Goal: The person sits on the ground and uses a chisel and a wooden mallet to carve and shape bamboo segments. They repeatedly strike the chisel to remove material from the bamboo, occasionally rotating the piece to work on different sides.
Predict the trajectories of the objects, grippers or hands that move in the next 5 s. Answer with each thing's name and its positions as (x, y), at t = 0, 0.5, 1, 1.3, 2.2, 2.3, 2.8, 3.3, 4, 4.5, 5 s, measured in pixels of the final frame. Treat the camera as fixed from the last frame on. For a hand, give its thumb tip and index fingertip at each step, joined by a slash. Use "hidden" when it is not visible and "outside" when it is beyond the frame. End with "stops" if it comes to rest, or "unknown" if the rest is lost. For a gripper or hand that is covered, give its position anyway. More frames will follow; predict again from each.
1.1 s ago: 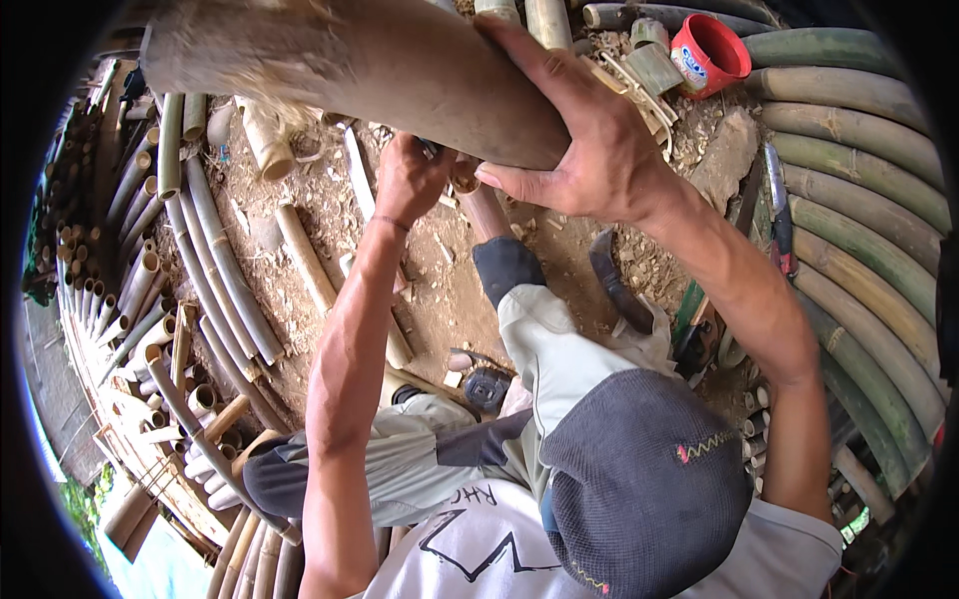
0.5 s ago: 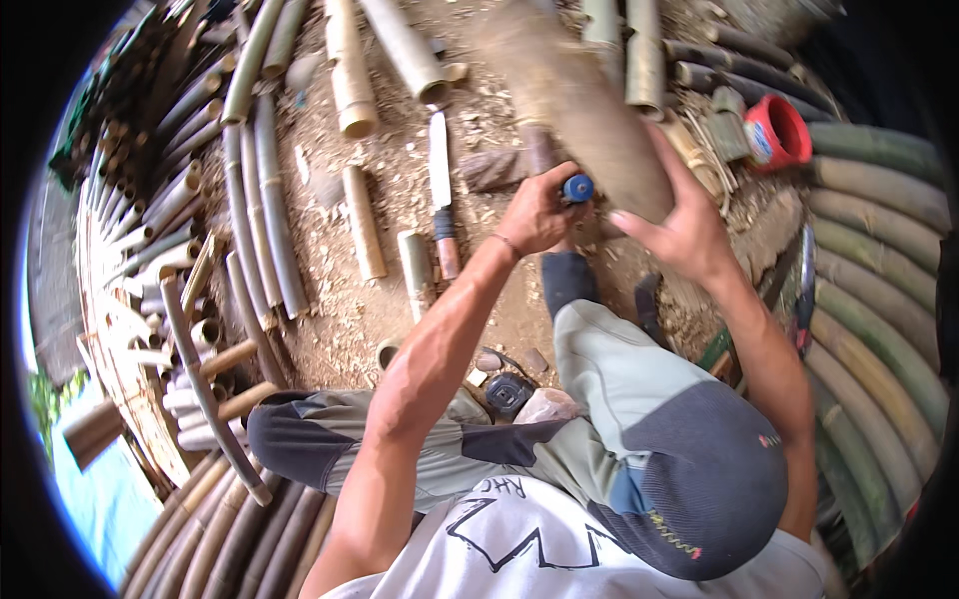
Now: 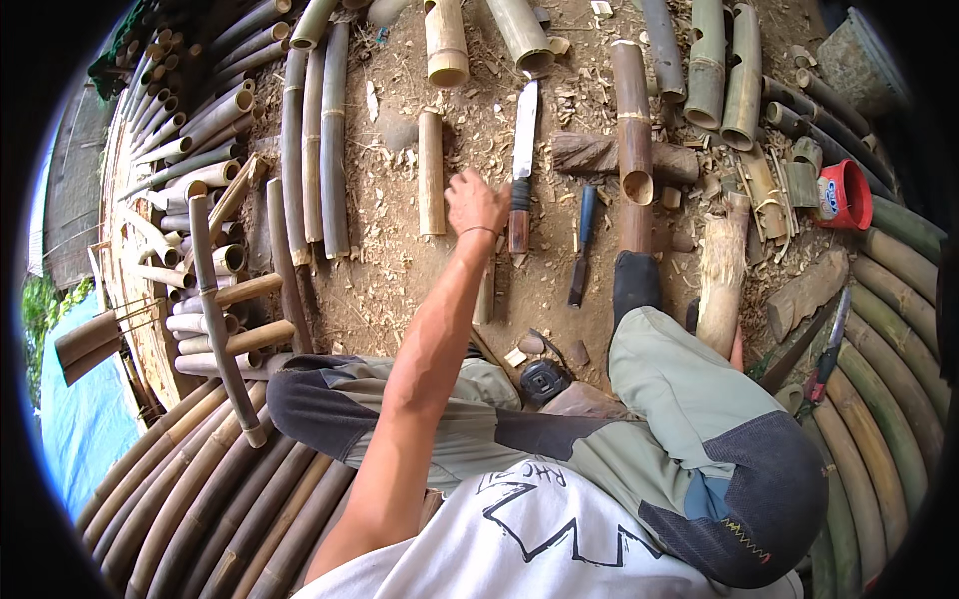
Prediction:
wooden log mallet: (721, 285) (721, 285) (710, 286) (736, 275) (762, 149) (727, 141) (714, 148) (685, 170) (767, 184) (785, 173) (785, 173)
short bamboo tube: (484, 285) (509, 180) (560, 204) (662, 149) (687, 169) (672, 168) (668, 168) (668, 169) (669, 171) (674, 172) (701, 167)
dark curved knife: (692, 314) (692, 314) (692, 314) (692, 314) (692, 314) (692, 314) (692, 314) (692, 314) (692, 314) (697, 319) (666, 248)
left hand: (523, 189)/(487, 183) (481, 124)/(500, 121) (588, 182)/(566, 153) (689, 158)/(652, 102) (696, 216)/(697, 164) (685, 221)/(696, 169) (680, 210)/(690, 164) (666, 203)/(676, 157) (671, 206)/(670, 166) (670, 209)/(672, 167) (723, 169)/(706, 184)
right hand: (703, 344)/(736, 315) (702, 340)/(733, 312) (698, 346)/(726, 316) (719, 347)/(750, 310) (731, 288)/(815, 215) (714, 289)/(788, 209) (714, 297)/(788, 216) (697, 299)/(761, 220) (755, 243)/(804, 210) (679, 348)/(699, 330) (666, 280)/(664, 240)

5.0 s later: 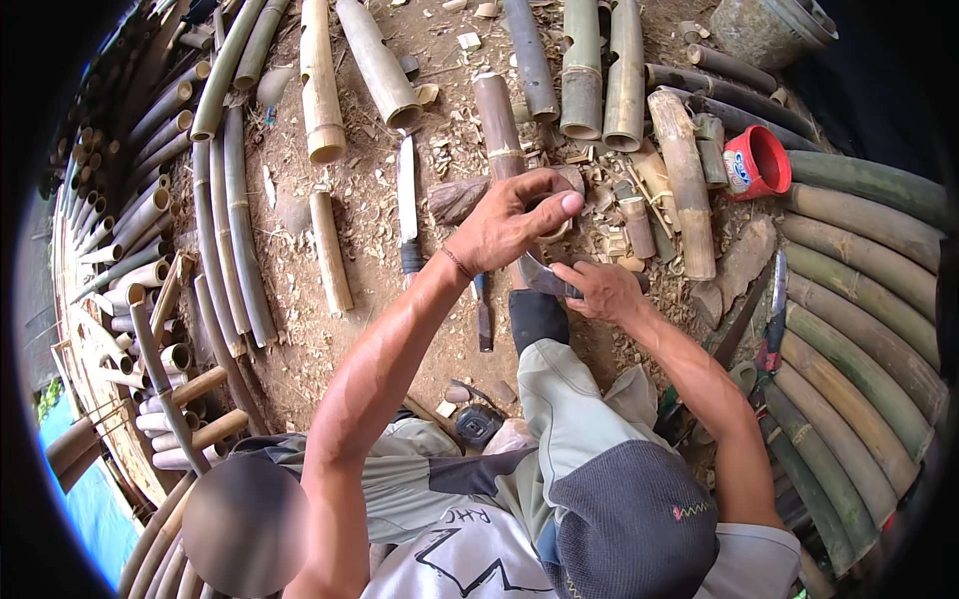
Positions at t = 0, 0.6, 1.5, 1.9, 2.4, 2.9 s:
short bamboo tube: (550, 207) (545, 224) (549, 230) (562, 240) (566, 234) (492, 156)
dark curved knife: (554, 282) (613, 271) (609, 292) stops
left hand: (577, 200)/(570, 215) (547, 269)/(518, 180) (573, 252)/(563, 211) (581, 261)/(575, 223) (593, 254)/(583, 214) (514, 182)/(470, 153)
right hand: (572, 306)/(559, 269) (610, 275)/(630, 246) (612, 180)/(561, 207) (648, 191)/(599, 215) (635, 179)/(609, 214) (670, 206)/(673, 174)

